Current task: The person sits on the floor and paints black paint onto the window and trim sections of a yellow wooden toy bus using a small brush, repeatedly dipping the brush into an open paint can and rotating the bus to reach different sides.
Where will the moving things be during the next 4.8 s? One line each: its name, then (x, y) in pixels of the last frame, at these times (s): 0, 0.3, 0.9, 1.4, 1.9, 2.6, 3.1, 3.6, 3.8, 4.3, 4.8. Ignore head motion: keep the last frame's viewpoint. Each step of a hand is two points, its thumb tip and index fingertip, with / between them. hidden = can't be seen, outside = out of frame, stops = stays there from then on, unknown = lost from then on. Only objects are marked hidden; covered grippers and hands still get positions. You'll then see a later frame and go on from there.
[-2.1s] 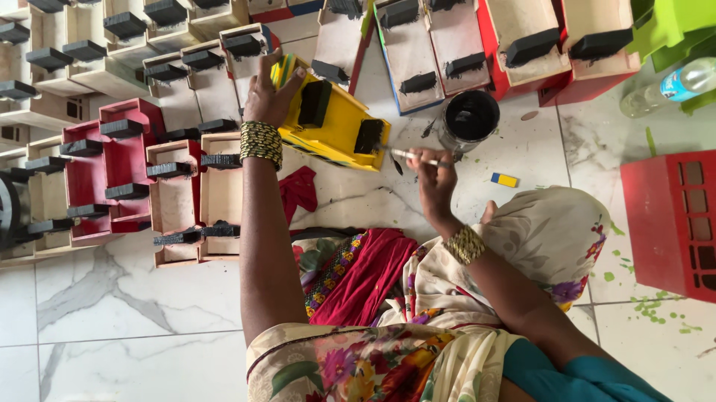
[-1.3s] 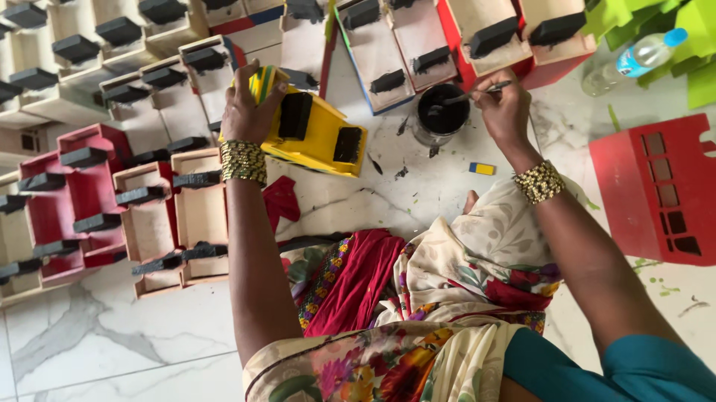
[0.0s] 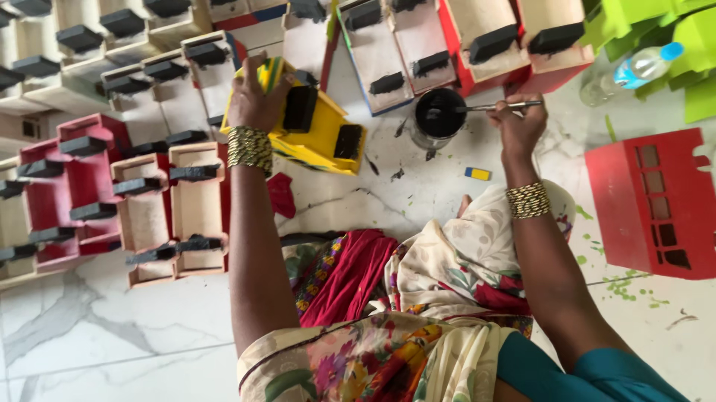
small paintbrush: (488, 107) (444, 122) (403, 142) (406, 136) (398, 139) (399, 145) (396, 163) (398, 161) (395, 165) (398, 166) (389, 164)
right hand: (499, 103)/(511, 100) (457, 123)/(464, 120) (415, 145)/(421, 143) (412, 138)/(419, 135) (398, 139)/(404, 135) (404, 150)/(409, 147) (401, 162)/(406, 160) (399, 167)/(403, 164) (396, 166)/(401, 164) (399, 170)/(403, 170) (392, 164)/(388, 161)

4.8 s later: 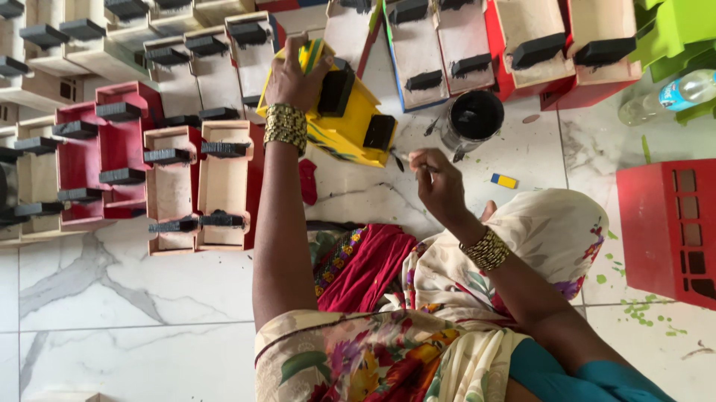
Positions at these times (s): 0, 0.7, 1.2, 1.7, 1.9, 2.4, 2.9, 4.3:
small paintbrush: (415, 162) (413, 160) (422, 155) (447, 118) (413, 127) (399, 145) (392, 160) (399, 122)
left hand: (332, 58)/(302, 33) (337, 58)/(307, 30) (336, 59)/(307, 34) (340, 63)/(310, 37) (344, 64)/(315, 37) (357, 62)/(329, 35) (360, 65)/(333, 36) (376, 67)/(346, 35)
right hand: (418, 162)/(415, 159) (422, 163)/(418, 162) (428, 155)/(426, 158) (424, 117)/(422, 121) (419, 124)/(415, 129) (408, 145)/(406, 148) (401, 158)/(400, 160) (405, 120)/(402, 121)

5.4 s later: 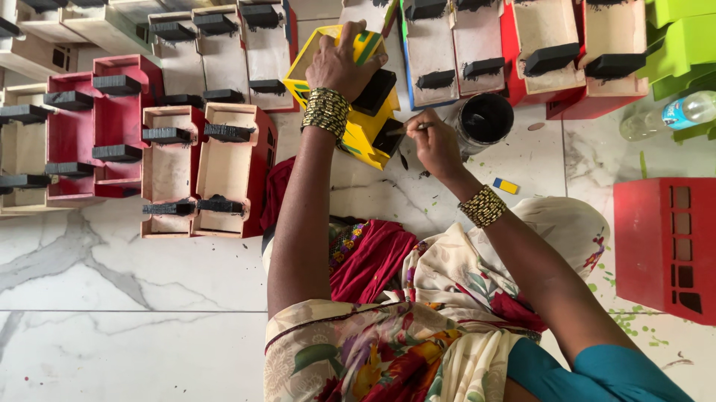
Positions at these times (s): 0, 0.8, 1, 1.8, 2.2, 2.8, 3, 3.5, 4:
yellow wooden toy bus: (355, 103) (347, 104) (341, 105) (349, 145) (379, 156) (375, 151) (375, 146) (369, 139) (359, 141)
small paintbrush: (407, 128) (430, 138) (449, 131) (476, 124) (450, 113) (459, 134) (451, 145) (464, 149) (507, 114)
left hand: (386, 61)/(362, 26) (364, 68)/(335, 27) (345, 65)/(320, 28) (295, 162)/(269, 157) (321, 171)/(309, 166) (308, 164)/(296, 159) (308, 168)/(297, 164) (310, 154)/(305, 146) (328, 190)/(311, 195)
right hand: (415, 126)/(415, 127) (427, 137)/(429, 139) (452, 133)/(460, 131) (485, 125)/(497, 122) (454, 114)/(461, 113) (462, 138)/(464, 138) (460, 145)/(460, 145) (468, 150)/(469, 153) (509, 117)/(518, 117)

